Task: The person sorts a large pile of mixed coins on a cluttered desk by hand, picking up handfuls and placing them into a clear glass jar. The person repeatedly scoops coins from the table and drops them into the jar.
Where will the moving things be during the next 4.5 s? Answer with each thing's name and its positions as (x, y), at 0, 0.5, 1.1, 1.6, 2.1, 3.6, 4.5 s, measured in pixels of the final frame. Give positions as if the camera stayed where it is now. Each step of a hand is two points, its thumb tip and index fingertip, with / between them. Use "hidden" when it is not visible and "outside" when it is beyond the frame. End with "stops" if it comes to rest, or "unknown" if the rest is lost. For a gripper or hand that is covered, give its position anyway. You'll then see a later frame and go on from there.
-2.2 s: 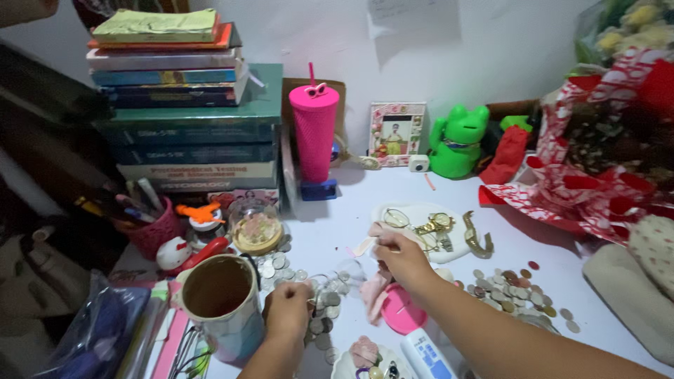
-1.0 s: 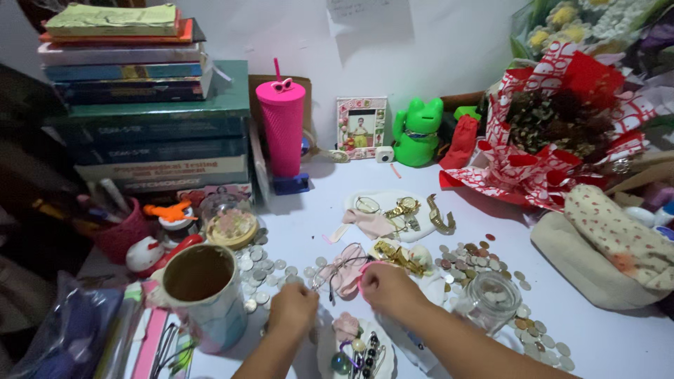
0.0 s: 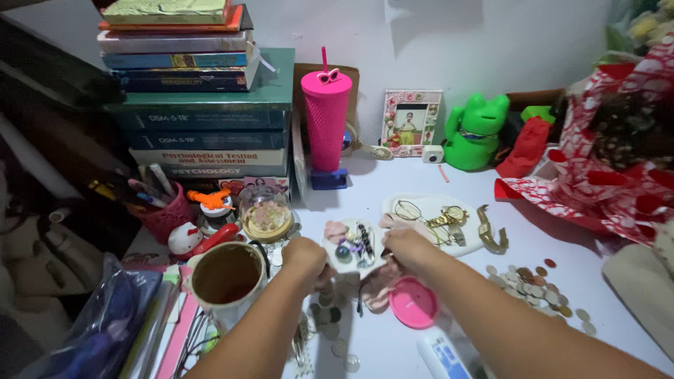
white shell-shaped jewelry dish: (353, 246) (376, 177) (359, 172) stops
left hand: (321, 255)/(326, 258) (342, 207)/(343, 210) (349, 212)/(351, 215) (352, 218)/(354, 218) (371, 230)/(377, 225) outside/(567, 343) outside/(518, 327)
right hand: (383, 240)/(378, 249) (403, 178)/(401, 183) (375, 181)/(377, 172) (392, 190)/(392, 183) (395, 217)/(397, 206) (569, 351)/(554, 327) (555, 340)/(545, 324)

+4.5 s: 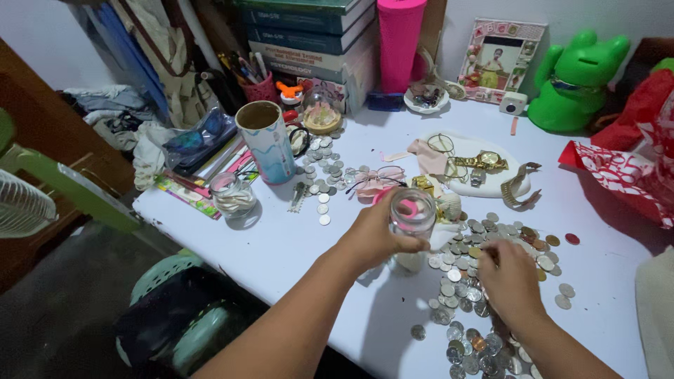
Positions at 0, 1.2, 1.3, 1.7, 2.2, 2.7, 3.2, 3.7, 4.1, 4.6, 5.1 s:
handful of mixed coins: hidden (465, 268) (479, 259) (472, 271) (434, 289) (446, 296) (414, 271) hidden hidden hidden (395, 185)
left hand: (427, 251)/(413, 197) (443, 235)/(475, 251) (457, 233)/(485, 246) (470, 254)/(499, 262) (434, 273)/(452, 273) (444, 274)/(466, 279) (416, 263)/(434, 262) (382, 176)/(381, 187) (408, 172)/(401, 179) (420, 177)/(400, 180) (401, 172)/(404, 183)
right hand: (481, 256)/(485, 246) (490, 240)/(484, 239) (502, 247)/(498, 246) (551, 261)/(530, 248) (495, 312)/(505, 294) (484, 293)/(487, 296) (441, 203)/(435, 196) (437, 198)/(426, 192) (444, 198)/(430, 193) (436, 188)/(424, 182) (430, 191)/(420, 184)

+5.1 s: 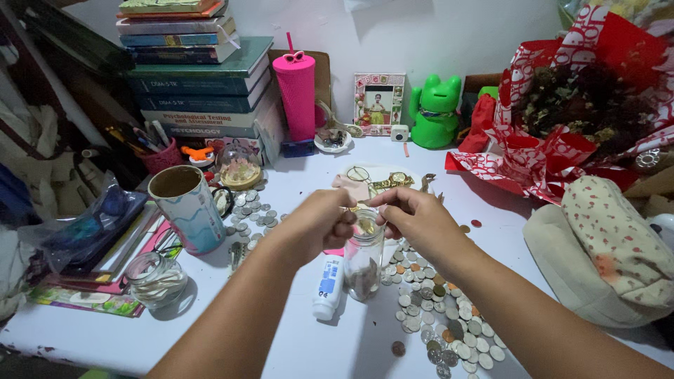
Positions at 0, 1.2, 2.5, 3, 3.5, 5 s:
left hand: (351, 201)/(355, 210) (358, 209)/(377, 187) (346, 202)/(358, 179) (331, 201)/(343, 180) (341, 197)/(346, 164) (395, 355)/(398, 343)
right hand: (382, 210)/(371, 207) (395, 204)/(383, 199) (350, 214)/(350, 210) (356, 199)/(357, 204) (337, 202)/(333, 195) (437, 342)/(444, 335)

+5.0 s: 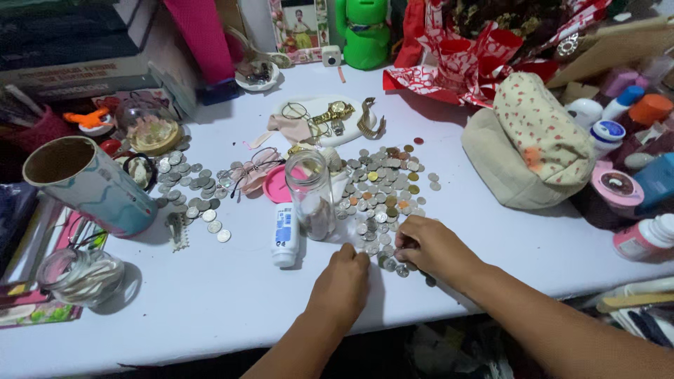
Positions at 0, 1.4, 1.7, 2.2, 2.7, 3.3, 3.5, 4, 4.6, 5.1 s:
handful of mixed coins: hidden (371, 253) (368, 256) (358, 238) (356, 236) (356, 220) (355, 222) (364, 220) (371, 206) (363, 210)
left hand: (362, 278)/(363, 267) (358, 237)/(378, 234) (362, 237)/(379, 235) (354, 220)/(354, 229) (352, 223)/(360, 220) (350, 209)/(357, 206) (351, 210)/(356, 209) (358, 207)/(369, 207) (367, 192)/(384, 190) (357, 196)/(372, 194)
right hand: (398, 256)/(403, 249) (412, 249)/(416, 234) (413, 228)/(414, 222) (411, 240)/(399, 208) (419, 226)/(417, 221) (417, 222)/(418, 213) (418, 219)/(418, 213) (412, 192)/(416, 186) (386, 185)/(382, 184) (401, 197)/(394, 186)

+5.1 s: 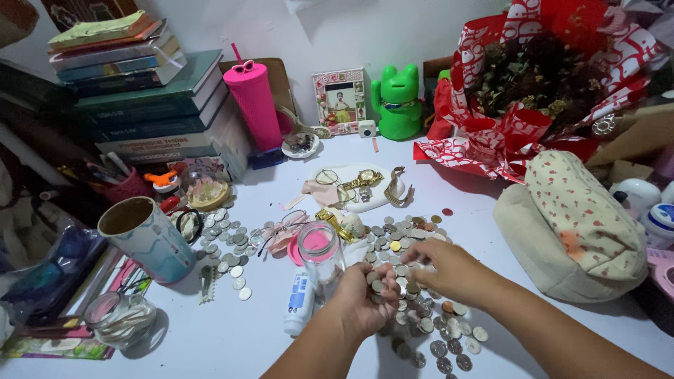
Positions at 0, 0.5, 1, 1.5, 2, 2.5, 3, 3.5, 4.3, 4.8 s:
handful of mixed coins: (375, 285) (367, 285) (368, 286) (368, 288) (365, 290) (365, 293) (364, 294) (368, 295) (371, 291) (373, 289)
left hand: (370, 269)/(384, 269) (365, 273)/(371, 275) (366, 272)/(371, 275) (366, 274)/(372, 276) (363, 277)/(371, 279) (363, 280)/(369, 283) (361, 281)/(368, 283) (364, 284)/(373, 286) (363, 275)/(384, 270) (361, 273)/(387, 264)
right hand: (409, 277)/(405, 264) (432, 316)/(417, 278) (434, 313)/(423, 282) (433, 310)/(423, 281) (433, 309)/(422, 281) (432, 308)/(423, 280) (433, 309)/(424, 281) (432, 306)/(424, 280) (441, 292)/(442, 285) (446, 292)/(448, 290)

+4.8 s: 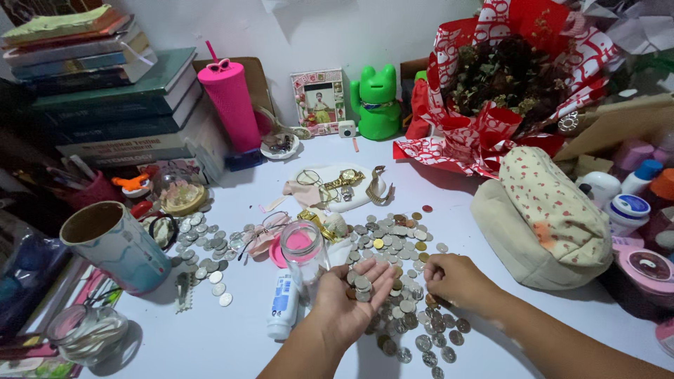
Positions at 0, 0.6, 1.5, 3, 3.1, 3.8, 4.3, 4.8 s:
handful of mixed coins: (359, 286) (372, 282) (360, 293) (362, 292) (358, 295) (360, 299) (359, 301) (367, 295)
left hand: (346, 270)/(373, 261) (365, 264)/(386, 260) (355, 281)/(362, 275) (353, 269)/(364, 274) (353, 267)/(355, 281) (359, 264)/(357, 283) (356, 270)/(359, 286) (350, 269)/(373, 269)
right hand: (430, 286)/(431, 285) (394, 245)/(390, 252) (434, 300)/(436, 294) (393, 237)/(382, 238) (394, 204)/(382, 214) (364, 174)/(367, 192) (371, 256)/(374, 265) (378, 283)/(368, 269)

